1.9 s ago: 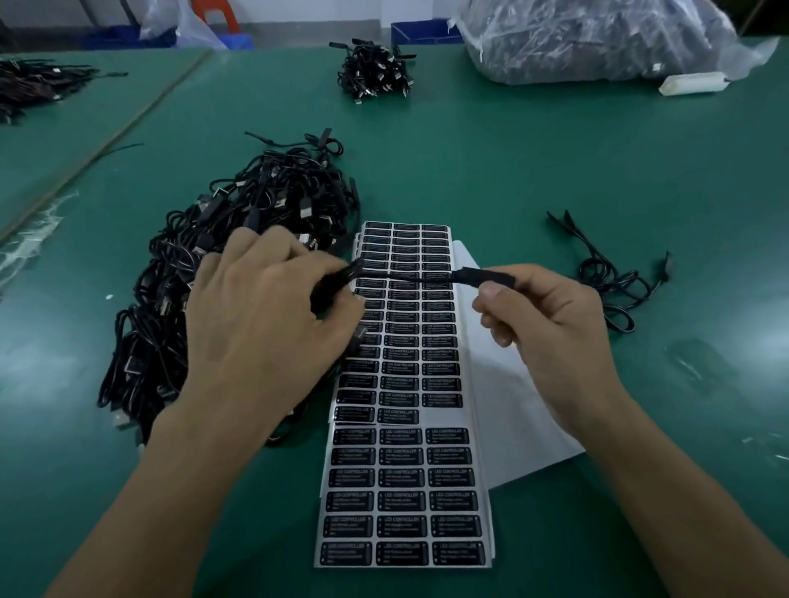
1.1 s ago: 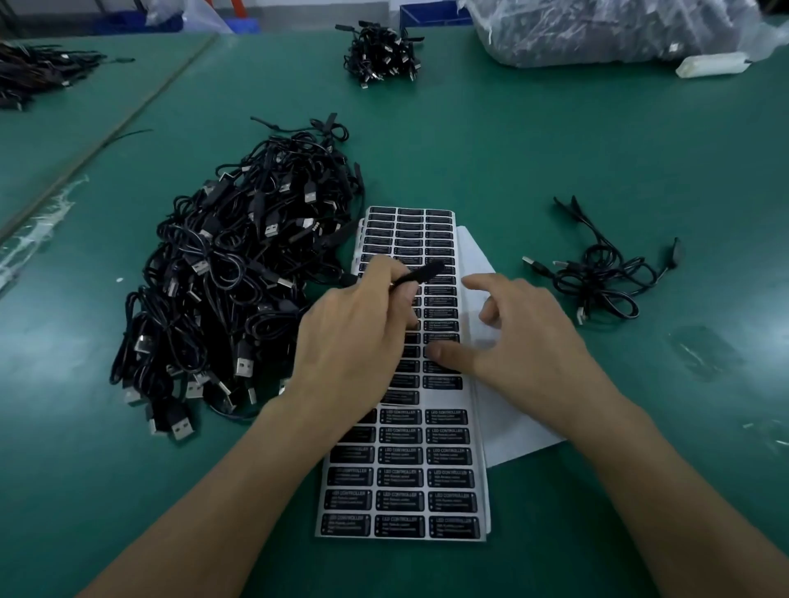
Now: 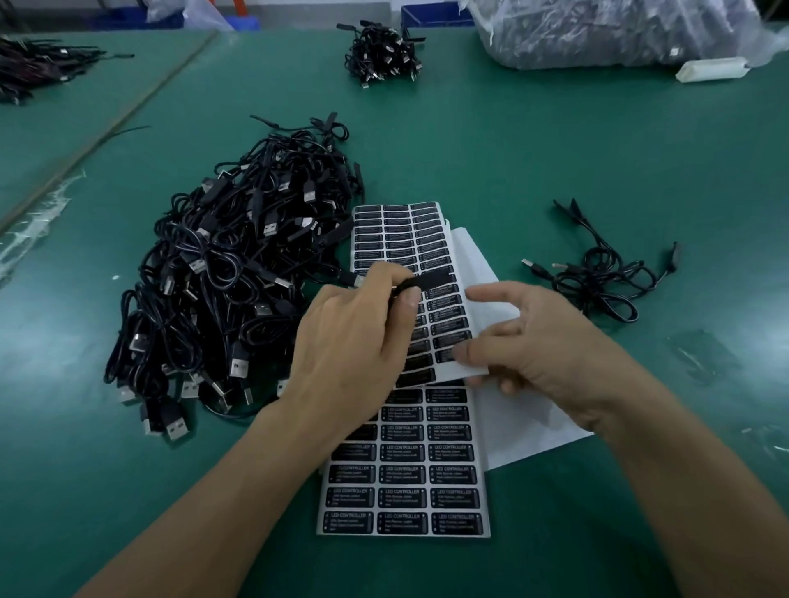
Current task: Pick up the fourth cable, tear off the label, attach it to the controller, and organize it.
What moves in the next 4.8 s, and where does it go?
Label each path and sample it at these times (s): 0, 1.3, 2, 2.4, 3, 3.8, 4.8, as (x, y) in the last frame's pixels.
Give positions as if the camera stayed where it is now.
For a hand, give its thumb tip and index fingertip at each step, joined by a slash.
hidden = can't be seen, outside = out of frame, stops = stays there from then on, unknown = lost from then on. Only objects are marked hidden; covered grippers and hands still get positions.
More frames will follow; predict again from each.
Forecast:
black USB cable with controller: (424, 281) (409, 297) (409, 303) (409, 304) (336, 255) (362, 268) (428, 282)
small black label sticker: (415, 377) hidden hidden hidden (423, 312) (432, 307) (492, 217)
short sheet of black labels: (413, 296) (415, 267) (421, 269) (421, 270) (414, 286) (407, 271) (407, 271)
left hand: (407, 280)/(405, 289) (450, 346)/(403, 330) (441, 345)/(400, 335) (433, 346)/(401, 336) (392, 306)/(349, 289) (414, 302)/(365, 302) (422, 283)/(422, 311)
right hand: (450, 356)/(460, 294) (444, 332)/(460, 306) (442, 335)/(464, 313) (444, 337)/(461, 317) (427, 355)/(467, 318) (435, 318)/(437, 331) (445, 280)/(487, 219)

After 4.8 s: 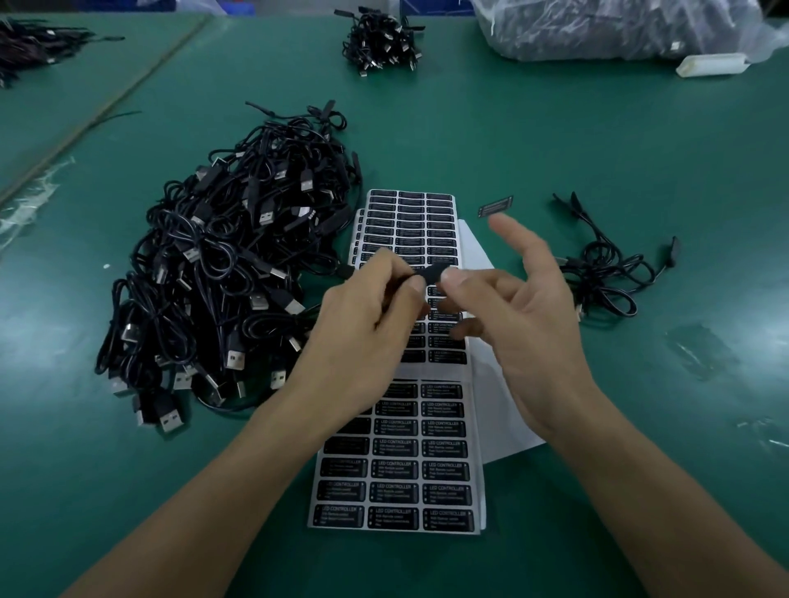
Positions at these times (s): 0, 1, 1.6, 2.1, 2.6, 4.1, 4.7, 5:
small black label sticker: (496, 207) (444, 266) stops
left hand: (422, 275)/(422, 303) (432, 296)/(439, 282) (437, 300)/(441, 282) (438, 300)/(437, 281) (437, 302)/(431, 278) (440, 304)/(437, 285) (441, 305)/(439, 286) (432, 288)/(435, 291)
right hand: (445, 271)/(489, 210) (443, 279)/(440, 285) (444, 281)/(435, 288) stops

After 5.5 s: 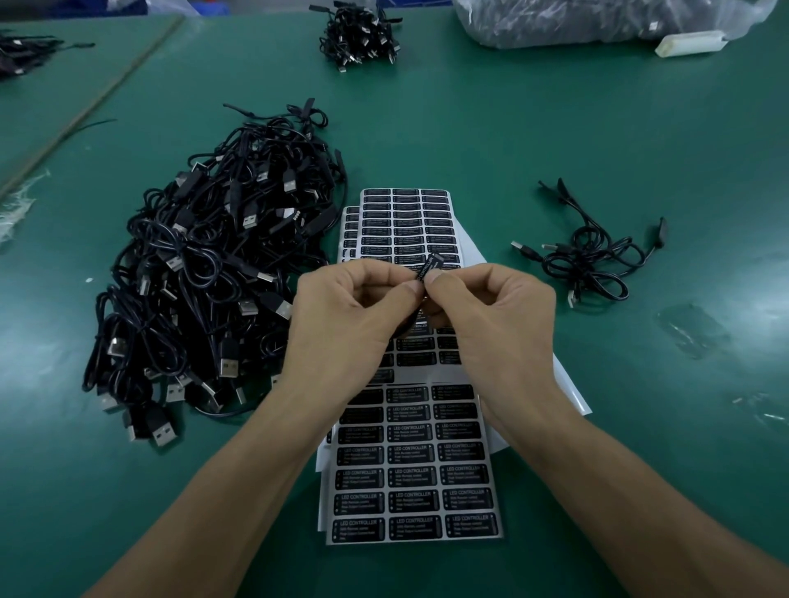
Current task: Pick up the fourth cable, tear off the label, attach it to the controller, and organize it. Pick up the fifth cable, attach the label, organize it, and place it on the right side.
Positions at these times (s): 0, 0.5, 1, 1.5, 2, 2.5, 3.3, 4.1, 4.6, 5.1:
black USB cable with controller: (423, 276) (422, 277) (422, 275) (423, 279) (380, 240) (388, 298) (596, 241) stops
small black label sticker: (430, 265) (431, 265) (431, 262) (427, 272) (377, 221) (416, 131) hidden hidden hidden hidden
left hand: (418, 284)/(422, 287) (421, 284)/(424, 286) (420, 283)/(427, 288) (440, 286)/(444, 280) (381, 238)/(375, 248) (174, 177)/(260, 195) (362, 270)/(358, 287) (315, 186)/(287, 231) (269, 212)/(257, 211) (226, 184)/(229, 198)
right hand: (428, 274)/(428, 292) (432, 274)/(431, 294) (421, 269)/(441, 262) (441, 252)/(426, 275) (352, 346)/(348, 322) (407, 269)/(394, 264) (590, 219)/(625, 188) (451, 293)/(445, 299) stops

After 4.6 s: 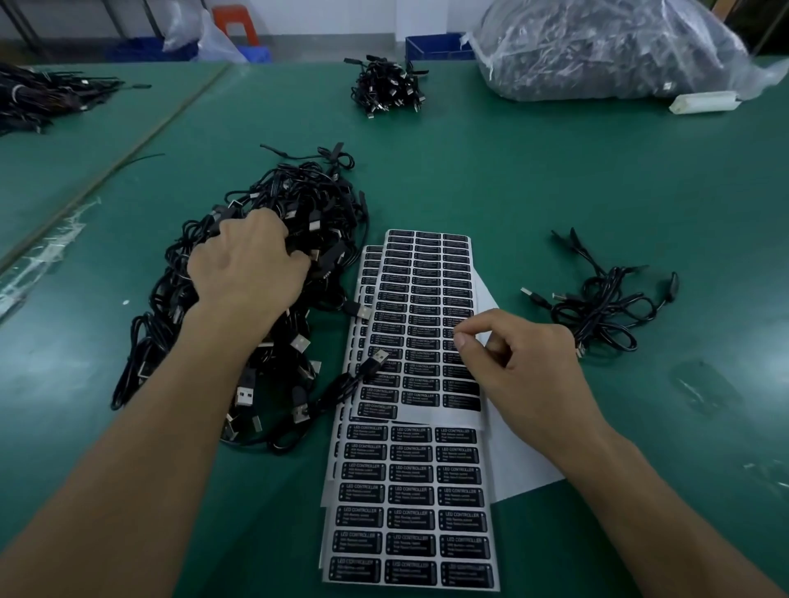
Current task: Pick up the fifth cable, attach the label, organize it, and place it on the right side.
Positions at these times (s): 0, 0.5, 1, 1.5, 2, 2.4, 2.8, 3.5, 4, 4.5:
black USB cable with controller: hidden hidden (271, 222) (233, 212) (433, 274) (414, 271) (386, 307) (424, 304) (398, 296) (398, 312)
short sheet of black labels: (422, 325) (422, 325) (422, 325) (422, 325) (422, 325) (422, 325) (422, 325) (431, 325) (428, 316) (446, 304)
left hand: (296, 248)/(284, 247) (259, 222)/(260, 234) (272, 223)/(260, 251) (245, 166)/(238, 203) (392, 239)/(398, 261) (320, 222)/(323, 250) (312, 233)/(312, 211) (422, 313)/(422, 318) (404, 305)/(382, 338) (439, 395)/(378, 351)
right hand: (461, 337)/(454, 343) (463, 338)/(456, 344) (461, 338)/(454, 343) (461, 338)/(456, 344) (456, 329)/(493, 246) (477, 311)/(471, 306) (479, 320)/(468, 307) (420, 380)/(462, 292) (439, 362)/(462, 299) (439, 359)/(454, 329)

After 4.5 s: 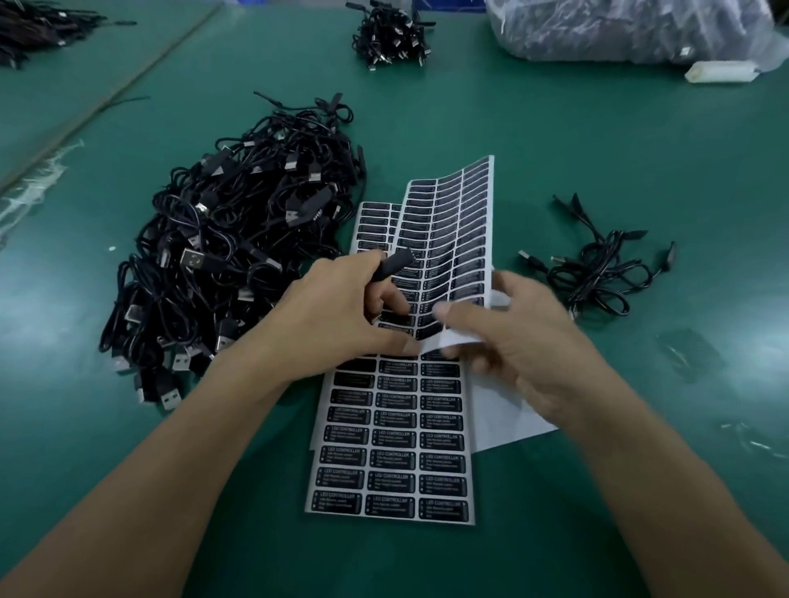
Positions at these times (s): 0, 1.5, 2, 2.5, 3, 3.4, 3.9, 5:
black USB cable with controller: (392, 265) (391, 264) (330, 216) (326, 218) (348, 229) (390, 252) (394, 252) (373, 239)
small black label sticker: hidden hidden (399, 279) (394, 271) (412, 281) (431, 289) (469, 264) (440, 277)
short sheet of black labels: (441, 256) (451, 255) (435, 264) (426, 270) (410, 300) stops
long sheet of black labels: (393, 436) (393, 436) (393, 436) (360, 464) (356, 470) stops
left hand: (430, 350)/(371, 303) (407, 325)/(365, 299) (379, 268)/(327, 255) (367, 262)/(322, 254) (389, 278)/(341, 265) (416, 286)/(371, 294) (434, 279)/(378, 290) (421, 289)/(372, 278)
right hand: (432, 315)/(448, 288) (423, 320)/(434, 291) (423, 359)/(442, 323) (449, 297)/(456, 327) (404, 345)/(483, 357) (440, 281)/(435, 315) (459, 277)/(459, 284) (445, 281)/(446, 286)

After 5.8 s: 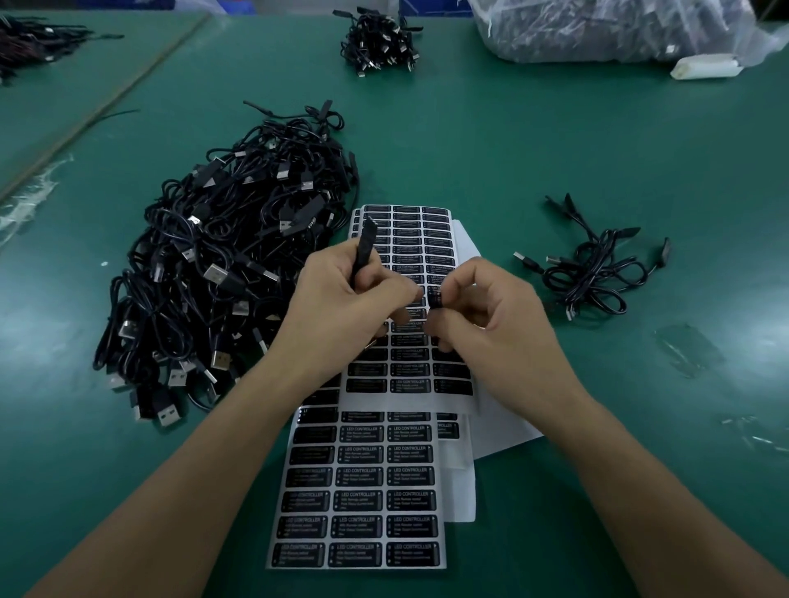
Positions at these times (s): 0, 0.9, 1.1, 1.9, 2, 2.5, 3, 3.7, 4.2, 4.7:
black USB cable with controller: (365, 247) (382, 259) (373, 251) (358, 236) (384, 234) (440, 280) (430, 282) (437, 277) (429, 278) (430, 282)
small black label sticker: (433, 296) (430, 328) (432, 315) (466, 262) (499, 218) (500, 209) (511, 184) (477, 242) (448, 265) (446, 268)
left hand: (411, 286)/(372, 295) (409, 314)/(371, 296) (407, 311)/(366, 289) (401, 245)/(397, 274) (383, 248)/(398, 297) (430, 280)/(446, 297) (416, 272)/(436, 287) (430, 291)/(427, 294) (436, 297)/(436, 278) (438, 299)/(439, 278)
right hand: (432, 319)/(442, 309) (413, 346)/(412, 256) (417, 330)/(428, 246) (455, 270)/(454, 275) (469, 262)/(484, 225) (445, 278)/(492, 208) (450, 269)/(504, 190) (477, 257)/(469, 260) (448, 274)/(440, 293) (449, 274)/(445, 293)

